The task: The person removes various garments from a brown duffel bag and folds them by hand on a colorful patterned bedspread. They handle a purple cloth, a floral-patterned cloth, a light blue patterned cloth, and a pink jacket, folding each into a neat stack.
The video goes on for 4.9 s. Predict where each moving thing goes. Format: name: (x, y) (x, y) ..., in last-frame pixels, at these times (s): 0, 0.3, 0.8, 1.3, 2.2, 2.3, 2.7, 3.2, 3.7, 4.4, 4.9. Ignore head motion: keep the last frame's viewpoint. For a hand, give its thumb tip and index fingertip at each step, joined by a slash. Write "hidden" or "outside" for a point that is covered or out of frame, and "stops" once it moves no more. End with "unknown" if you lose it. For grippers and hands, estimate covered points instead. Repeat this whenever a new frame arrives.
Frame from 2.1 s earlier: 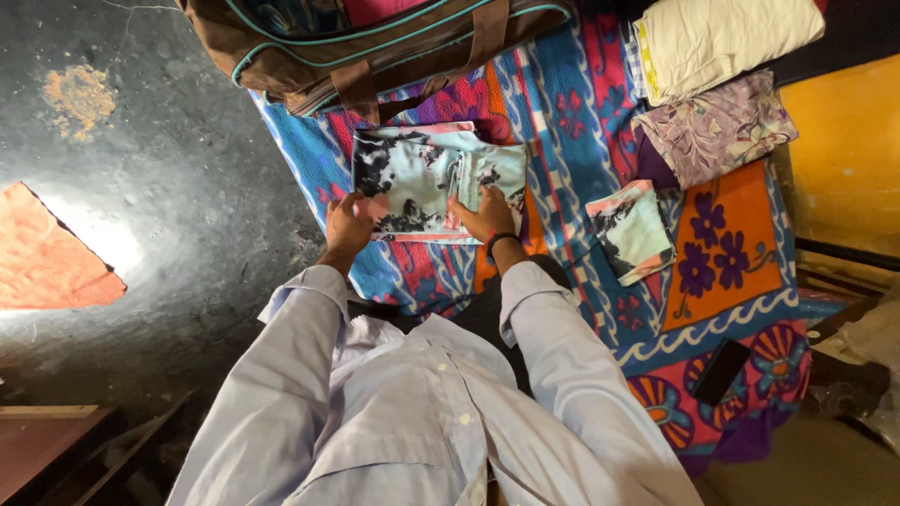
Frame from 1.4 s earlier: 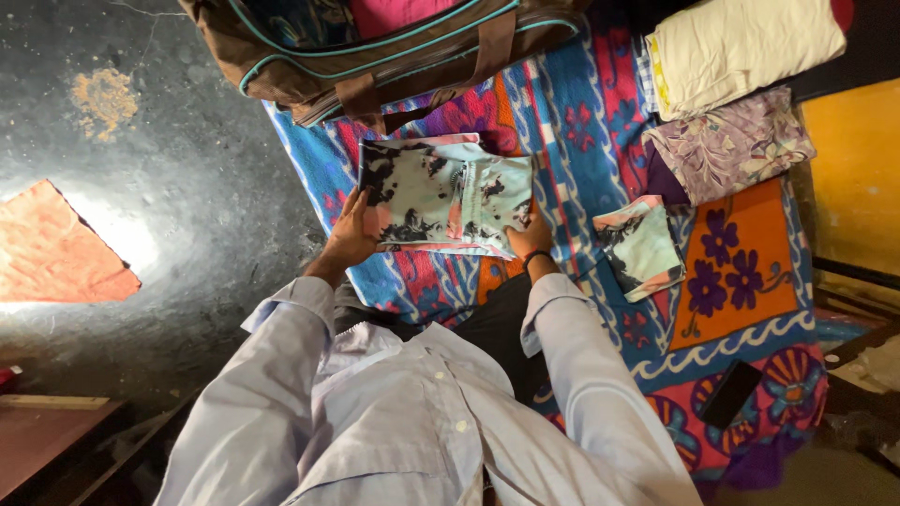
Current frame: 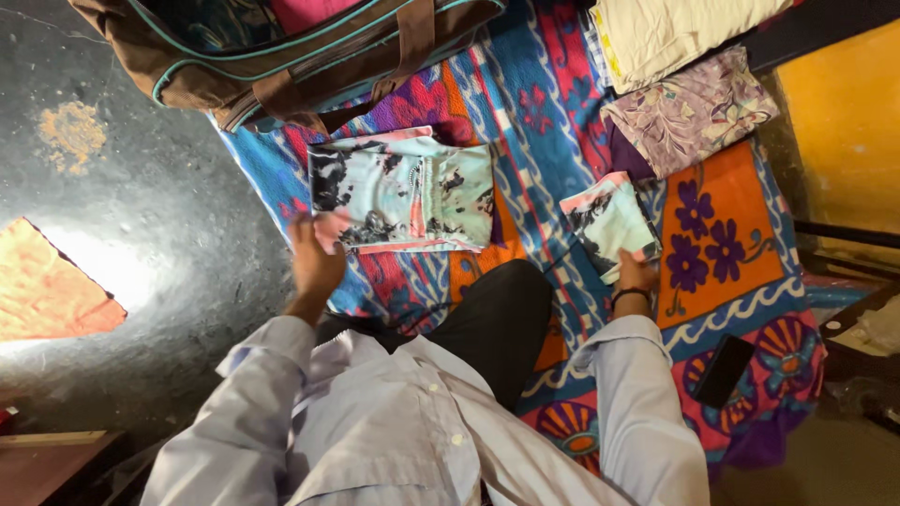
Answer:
large light blue tie-dye garment: (402, 194) (406, 190) (407, 190) (405, 190) (392, 185) (385, 182) (382, 174) (382, 178) (381, 181) (423, 173) (441, 195)
small light blue tie-dye cloth: (610, 225) (613, 225) (619, 227) (543, 187) (465, 178) (460, 176) (455, 171) (455, 174) (446, 177) (469, 175) hidden
left hand: (337, 244)/(313, 215) (426, 209)/(405, 192) (452, 205)/(432, 201) (443, 201)/(415, 186) (385, 215)/(378, 205) (402, 216)/(397, 202) (406, 200)/(397, 188) (433, 214)/(419, 177) (358, 215)/(339, 188) (405, 220)/(406, 167) (492, 244)/(483, 186)
right hand: (622, 241)/(647, 260) (616, 248)/(630, 266) (622, 251)/(644, 235) (563, 218)/(571, 185) (476, 203)/(491, 200) (470, 211)/(480, 205) (461, 202)/(472, 172) (476, 218)/(478, 184) (437, 217)/(460, 187) (420, 233)/(432, 197) (452, 272)/(459, 254)

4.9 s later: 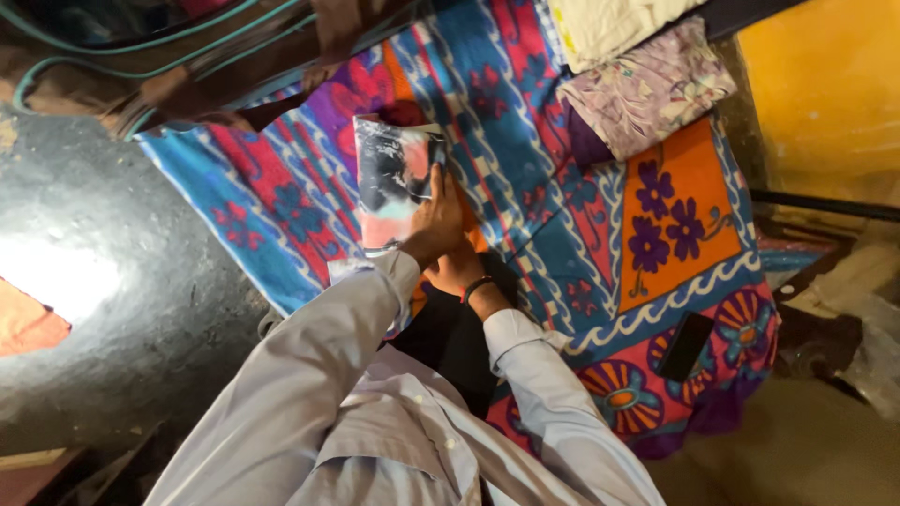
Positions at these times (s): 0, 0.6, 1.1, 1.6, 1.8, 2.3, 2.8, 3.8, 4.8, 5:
large light blue tie-dye garment: (399, 183) (411, 181) (419, 234) (478, 213) (496, 215) (807, 168) (676, 110) (654, 120) stops
left hand: (459, 229)/(444, 168) (436, 220)/(445, 178) (426, 221)/(454, 220) (457, 194)/(459, 173) (499, 189)/(506, 168) (767, 179)/(824, 149) (354, 222)/(362, 203) (270, 242)/(273, 225) (233, 100)/(230, 77) (126, 44)/outside
right hand: (421, 262)/(427, 243) (437, 226)/(450, 212) (436, 265)/(444, 233) (500, 252)/(522, 222) (528, 252)/(554, 224) (684, 216)/(681, 221) (695, 159)/(685, 174) (552, 164)/(565, 169) (468, 107)/(485, 72) outside

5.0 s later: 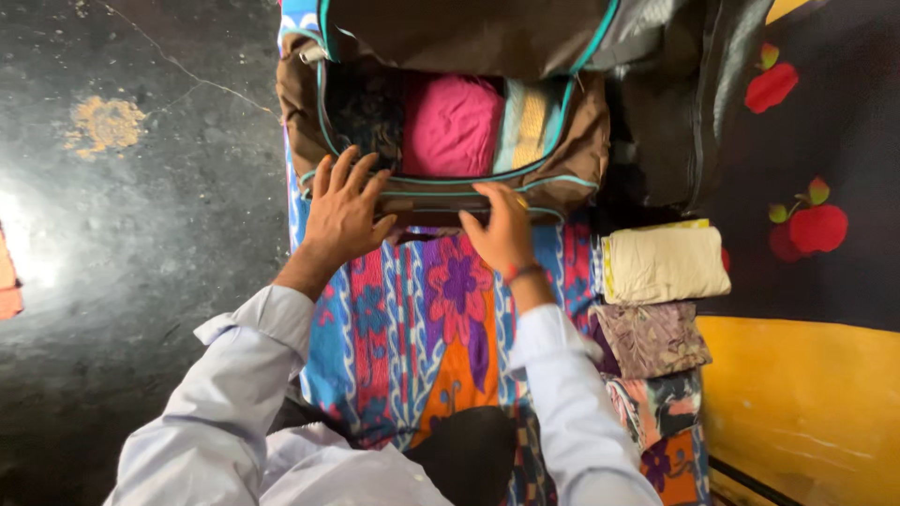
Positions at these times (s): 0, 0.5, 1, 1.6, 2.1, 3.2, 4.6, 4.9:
pink garment: (451, 126) (445, 127) (451, 117) (487, 111) (433, 217) (436, 313) (450, 318) (457, 321)
brown duffel bag with teal trim: (443, 129) (443, 129) (432, 96) (423, 86) (440, 210) stops
left hand: (396, 221)/(394, 192) (373, 218)/(374, 189) (365, 39)/outside (374, 40)/outside (417, 256)/(432, 243) (370, 276)/(359, 254) (473, 376)/(471, 339) (490, 389)/(494, 346)
right hand: (467, 218)/(479, 192) (437, 140)/(495, 125) (442, 137)/(482, 133) (479, 154)/(526, 138) (392, 280)/(444, 249) (477, 364)/(494, 347) (496, 384)/(506, 368) (495, 387)/(506, 364)

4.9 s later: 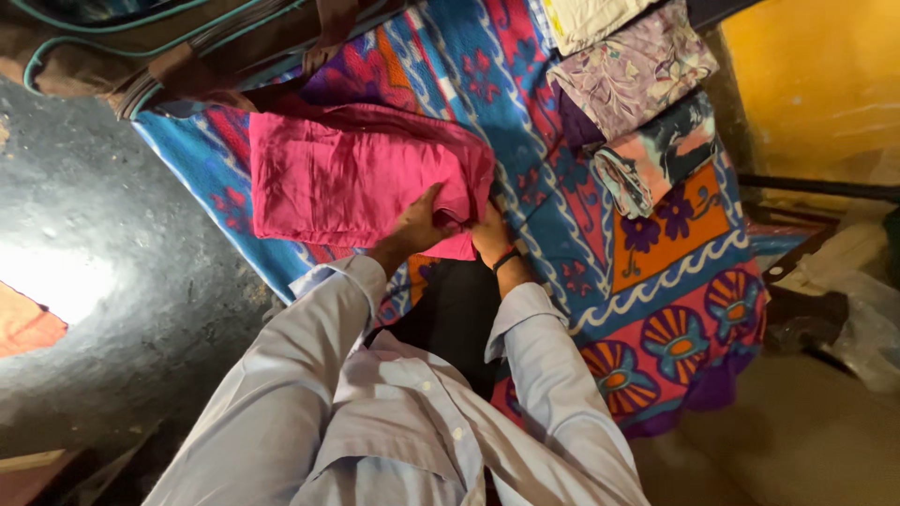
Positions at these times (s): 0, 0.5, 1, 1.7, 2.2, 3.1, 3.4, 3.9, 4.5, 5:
pink garment: (371, 179) (373, 178) (374, 180) (417, 175) (415, 186) (402, 191) (369, 208) (281, 227) (298, 213) (292, 239)
left hand: (452, 230)/(438, 181) (410, 201)/(401, 172) (402, 199)/(387, 169) (192, 161)/(189, 134) (193, 184)/(151, 165) (319, 230)/(317, 224) (288, 230)/(259, 205) (291, 235)/(274, 187) (209, 268)/(212, 258) (195, 229)/(195, 230)
right hand: (465, 223)/(467, 192) (462, 216)/(464, 185) (472, 210)/(488, 170) (637, 240)/(673, 202) (636, 250)/(636, 234) (362, 239)/(371, 225) (347, 274)/(356, 239) (282, 271)/(285, 201) (198, 233)/(184, 216) (181, 210)/(198, 201)

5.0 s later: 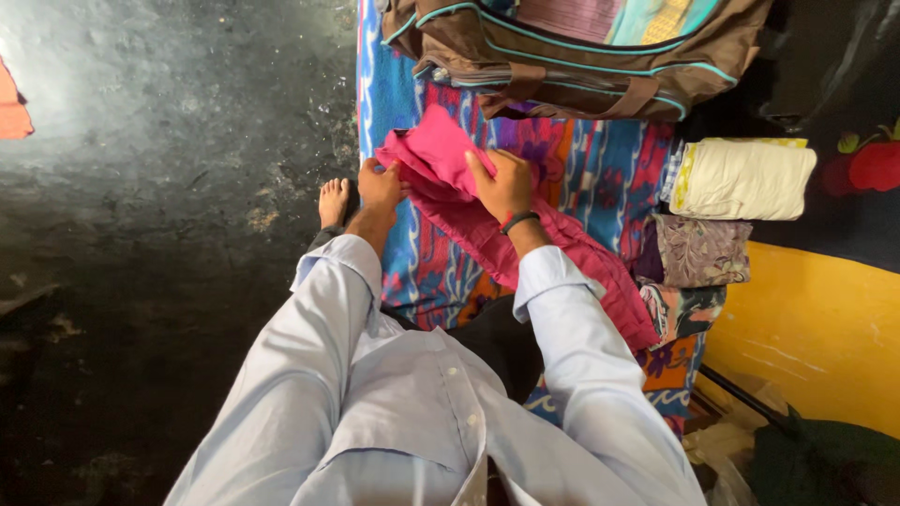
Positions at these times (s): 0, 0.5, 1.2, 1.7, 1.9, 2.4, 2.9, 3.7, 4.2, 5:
pink garment: (499, 225) (582, 255) (634, 292) (630, 297) (629, 297) (634, 294) (632, 294) (642, 298) stops
left hand: (399, 162)/(391, 162) (462, 172)/(458, 172) (569, 201)/(564, 178) (568, 229)/(574, 211) (561, 227)/(556, 219) (565, 212)/(553, 223) (570, 228)/(569, 217) (570, 218)/(570, 221) (558, 227)/(553, 224) (565, 232)/(571, 226)
right hand: (468, 158)/(482, 159) (569, 221)/(562, 206) (581, 231)/(583, 226) (577, 221)/(580, 216) (588, 217)/(587, 210) (594, 232)/(604, 221) (576, 233)/(588, 218) (587, 243)/(590, 239) (589, 243)/(595, 240) (585, 251)/(591, 243)

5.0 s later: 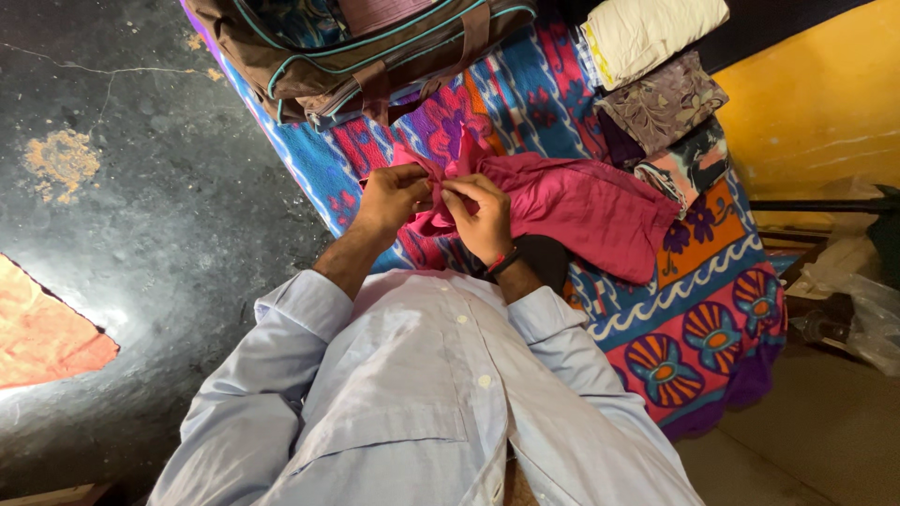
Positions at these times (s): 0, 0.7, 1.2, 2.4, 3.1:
left hand: (429, 186)/(435, 178) (432, 193)/(426, 172) (416, 199)/(425, 187) (419, 197)/(423, 183) (421, 205)/(432, 186)
right hand: (446, 193)/(446, 183) (454, 193)/(454, 188) (459, 181)/(460, 168) (430, 202)/(438, 188) (432, 218)/(438, 202)

